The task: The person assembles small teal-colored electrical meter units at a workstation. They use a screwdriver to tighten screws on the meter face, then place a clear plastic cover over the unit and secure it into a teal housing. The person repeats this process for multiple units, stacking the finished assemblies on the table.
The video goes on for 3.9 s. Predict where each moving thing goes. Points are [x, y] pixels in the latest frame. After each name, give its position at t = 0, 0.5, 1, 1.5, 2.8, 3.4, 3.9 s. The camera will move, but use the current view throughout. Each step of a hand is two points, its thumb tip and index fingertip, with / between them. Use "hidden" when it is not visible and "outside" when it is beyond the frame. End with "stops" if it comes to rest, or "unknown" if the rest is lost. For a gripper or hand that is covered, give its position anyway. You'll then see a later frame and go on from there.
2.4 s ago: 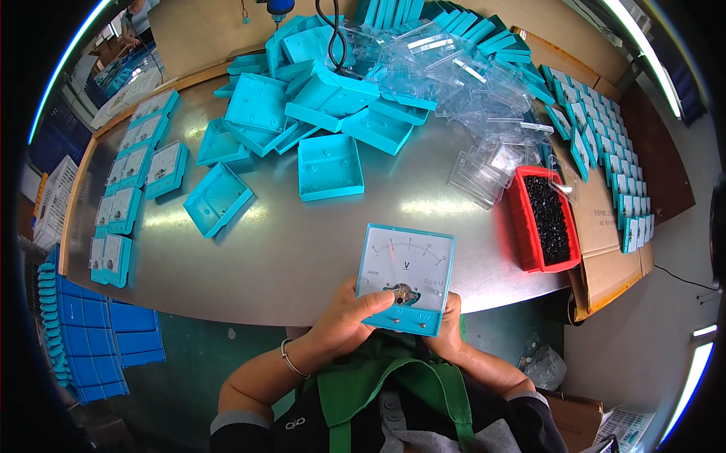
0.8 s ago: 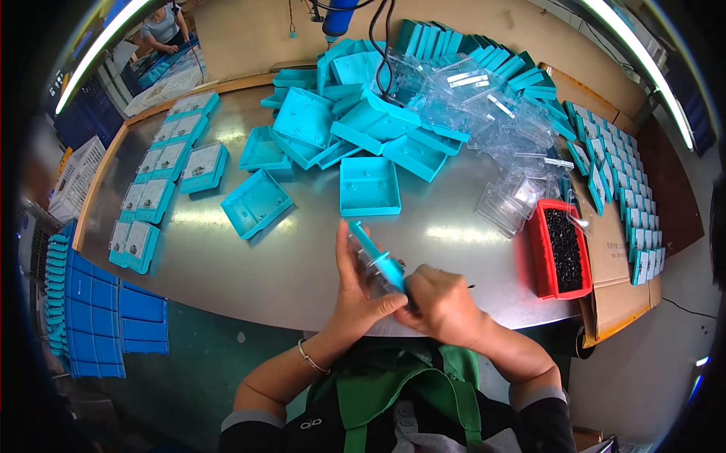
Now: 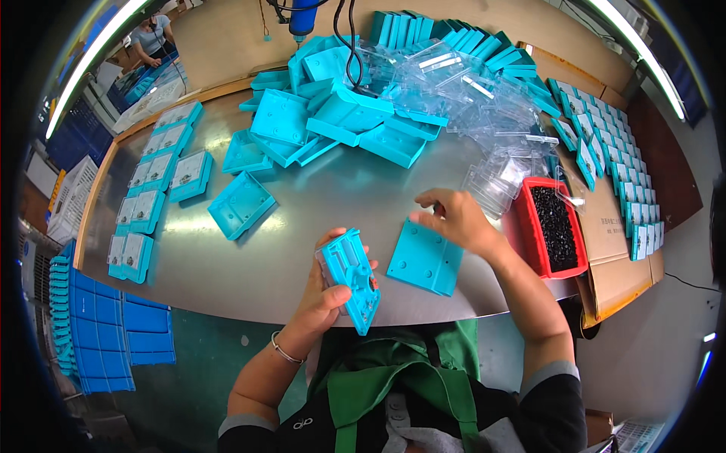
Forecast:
teal voltmeter unit: [349, 279] [360, 276] [366, 287] [352, 267] [194, 157] [187, 161] [187, 161]
teal voltmeter unit: [586, 164] [586, 164] [586, 164] [586, 164] [586, 164] [532, 153] [365, 247]
teal plastic housing: [425, 257] [396, 255] [386, 275] [362, 250] [200, 165] [193, 172] [193, 172]
red-handled screwdriver: [440, 211] [432, 301] [422, 299] [402, 274] [597, 202] [563, 197] [464, 231]
left hand: [347, 292]/[343, 229] [367, 287]/[347, 224] [394, 332]/[360, 241] [372, 300]/[360, 257] [183, 180]/[174, 163] [362, 251]/[377, 239] [367, 258]/[374, 241]
right hand: [414, 220]/[423, 201] [417, 262]/[394, 236] [398, 332]/[389, 255] [375, 285]/[373, 253] [588, 196]/[594, 189] [554, 184]/[554, 175] [462, 215]/[448, 210]

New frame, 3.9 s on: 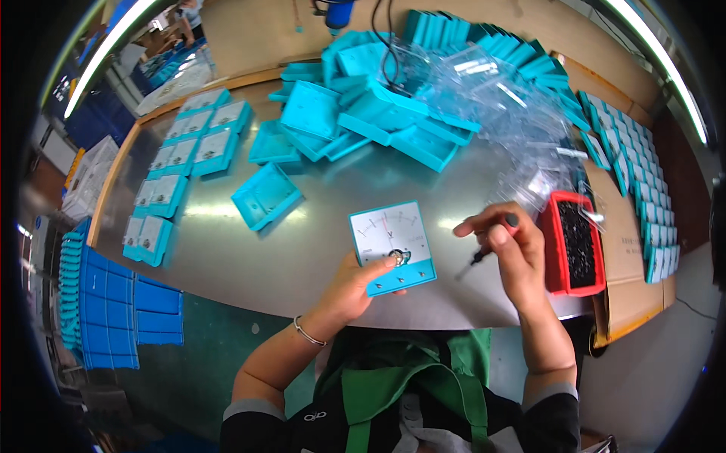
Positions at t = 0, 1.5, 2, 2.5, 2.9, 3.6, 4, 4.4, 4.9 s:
teal voltmeter unit: [392, 247] [380, 253] [376, 252] [416, 229] [400, 215] [384, 223] [384, 228] [382, 224] [408, 221]
clear plastic cover: [517, 195] [506, 226] [464, 264] [449, 257] [449, 257] [438, 255] stops
red-handled screwdriver: [493, 240] [487, 274] [472, 251] [563, 264] [590, 259] [464, 282] [464, 279] [457, 247] [485, 252]
left hand: [394, 258]/[400, 242] [379, 268]/[380, 249] [371, 267]/[373, 248] [420, 241]/[419, 230] [401, 231]/[400, 217] [380, 231]/[383, 222] [382, 237]/[387, 227] [374, 228]/[380, 220] [396, 225]/[406, 218]
right hand: [493, 224]/[480, 218] [465, 266]/[470, 240] [450, 256]/[445, 236] [552, 253]/[556, 253] [576, 256]/[577, 252] [449, 286]/[446, 280] [447, 287]/[446, 282] [432, 275]/[434, 260] [474, 226]/[472, 216]

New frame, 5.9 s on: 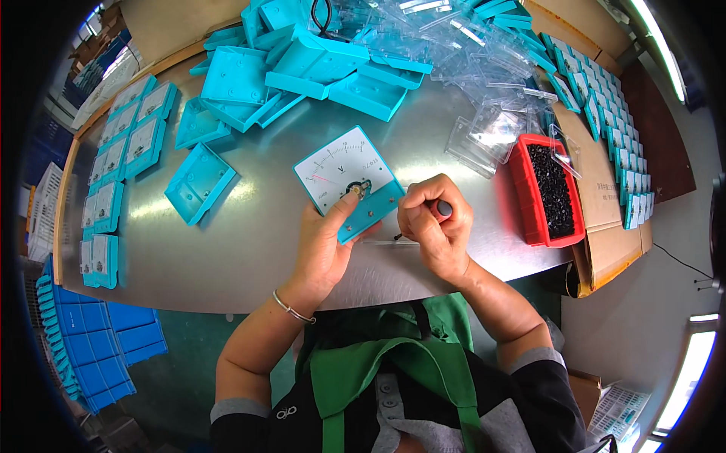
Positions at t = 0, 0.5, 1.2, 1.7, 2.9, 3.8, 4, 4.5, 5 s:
teal voltmeter unit: [349, 183] [349, 219] [377, 237] [374, 238] [394, 253] [394, 253] [387, 250] [318, 198] [319, 214]
teal plastic housing: [369, 95] [369, 95] [369, 95] [369, 95] [369, 95] [369, 95] [369, 95] [369, 95] [390, 143]
clear plastic cover: [392, 219] [438, 186] [378, 220] [374, 227] [396, 240] [396, 241] [389, 238] [304, 201] [299, 207]
red-handled screwdriver: [428, 217] [475, 207] [429, 232] [459, 246] hidden hidden hidden [383, 232] [452, 154]
left hand: [353, 192]/[353, 180] [342, 235]/[347, 212] [321, 223]/[366, 223] [368, 258]/[372, 232] [380, 272]/[391, 245] [383, 273]/[390, 246] [373, 268]/[381, 240] [338, 215]/[293, 159] [310, 211]/[300, 157]
right hand: [407, 209]/[406, 204] [446, 226]/[456, 180] [402, 258]/[394, 210] [415, 263]/[417, 224] [393, 279]/[388, 270] [390, 287]/[389, 271] [390, 281]/[387, 261] [343, 247]/[359, 226] [419, 152]/[424, 135]

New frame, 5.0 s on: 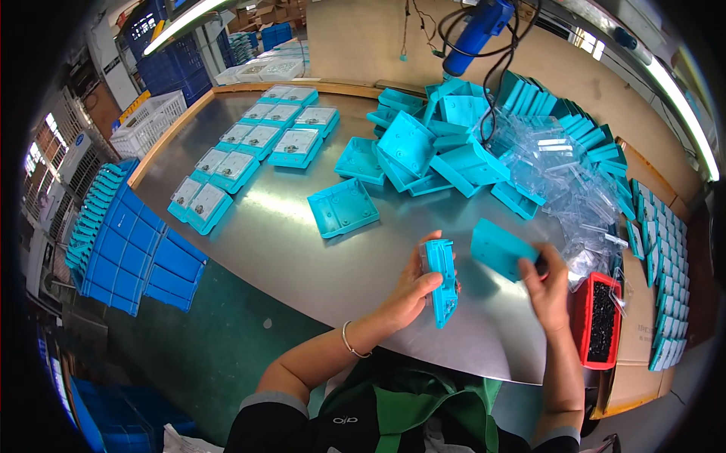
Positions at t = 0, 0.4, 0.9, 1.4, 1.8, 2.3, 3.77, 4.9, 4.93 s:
teal voltmeter unit: [439, 281] [450, 307] [458, 303] [459, 315] [465, 322] [454, 293] [317, 145] [310, 147] [310, 147]
teal voltmeter unit: [634, 239] [634, 239] [634, 239] [634, 239] [634, 239] [634, 239] [638, 241] [475, 311] [477, 313]
teal plastic housing: [504, 250] [498, 308] [487, 298] [472, 309] [475, 320] [465, 290] [320, 156] [314, 160] [314, 160]
clear plastic cover: [425, 270] [440, 296] [447, 293] [452, 309] [460, 322] [446, 291] [319, 140] [313, 144] [313, 144]
red-handled screwdriver: [542, 273] [531, 329] [498, 347] [485, 336] [487, 346] [481, 335] [632, 284] [522, 314] [524, 315]
left hand: [441, 276]/[437, 234] [452, 310]/[453, 258] [462, 311]/[455, 255] [470, 348]/[460, 271] [463, 375]/[471, 293] [462, 332]/[462, 280] [299, 181]/[304, 146] [460, 317]/[467, 307] [462, 319]/[467, 308]
right hand: [521, 264]/[528, 253] [491, 324]/[514, 280] [503, 312]/[484, 285] [454, 357]/[478, 291] [452, 374]/[482, 302] [451, 335]/[475, 301] [621, 251]/[629, 254] [539, 304]/[527, 298] [538, 306]/[526, 299]

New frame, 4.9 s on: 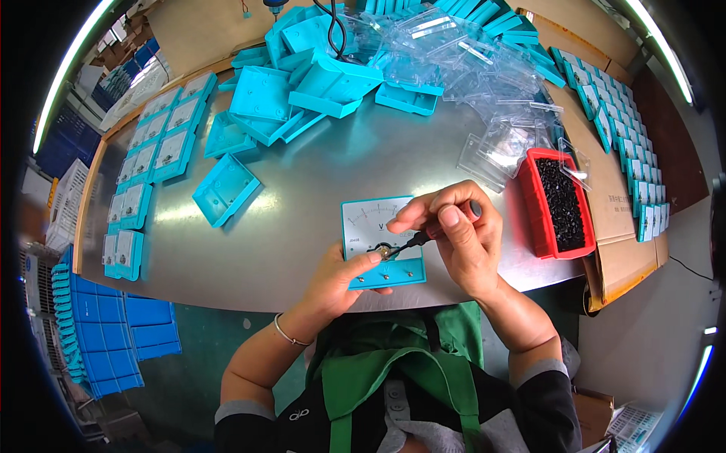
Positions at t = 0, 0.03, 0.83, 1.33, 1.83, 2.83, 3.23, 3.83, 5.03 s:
teal voltmeter unit: [383, 242] [386, 244] [379, 241] [344, 199] [362, 196] [378, 187] [391, 194] stops
clear plastic cover: [484, 163] [484, 163] [484, 163] [400, 223] [411, 242] [425, 222] stops
red-handled screwdriver: [434, 230] [437, 230] [507, 198] [458, 237] [467, 258] [501, 240] [453, 246] [443, 230] [446, 226]
left hand: [376, 253]/[386, 236] [378, 254]/[387, 238] [374, 262]/[378, 245] [338, 223]/[342, 203] [348, 213]/[349, 194] [372, 198]/[373, 181] [386, 201]/[391, 191] [378, 201]/[387, 193] [380, 202]/[387, 191]
right hand: [451, 212]/[435, 208] [450, 214]/[435, 209] [489, 183]/[484, 169] [439, 247]/[423, 227] [439, 263]/[429, 242] [494, 236]/[486, 228] [437, 250]/[435, 244] [432, 249]/[431, 237] [427, 228]/[436, 205]

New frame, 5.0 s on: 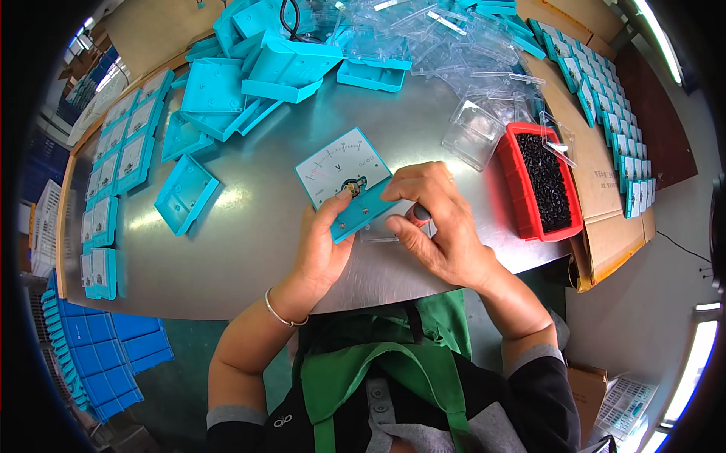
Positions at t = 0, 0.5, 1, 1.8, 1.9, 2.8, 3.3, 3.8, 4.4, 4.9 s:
teal voltmeter unit: [347, 183] [348, 185] [348, 181] [330, 219] [345, 225] [372, 243] [375, 234] [378, 237] [374, 237] [376, 244]
clear plastic cover: [391, 215] [391, 215] [391, 215] [415, 157] [377, 190] [373, 227] [374, 221] [377, 225] stops
red-handled screwdriver: [417, 216] [432, 212] [430, 206] [467, 189] [442, 209] [439, 240] [439, 215] [425, 221] [419, 221] [432, 264]
left hand: [343, 191]/[351, 178] [345, 192]/[351, 177] [348, 189]/[351, 175] [309, 224]/[328, 208] [298, 215]/[336, 209] [321, 224]/[366, 222] [373, 241]/[374, 219] [376, 245]/[376, 223] [374, 248]/[374, 223] [360, 267]/[366, 222]
right hand: [396, 220]/[404, 194] [403, 189]/[431, 206] [402, 182]/[432, 205] [431, 210]/[434, 163] [413, 234]/[405, 180] [413, 271]/[393, 223] [421, 184]/[406, 170] [408, 208]/[391, 200] [399, 209]/[396, 206] [394, 267]/[387, 266]

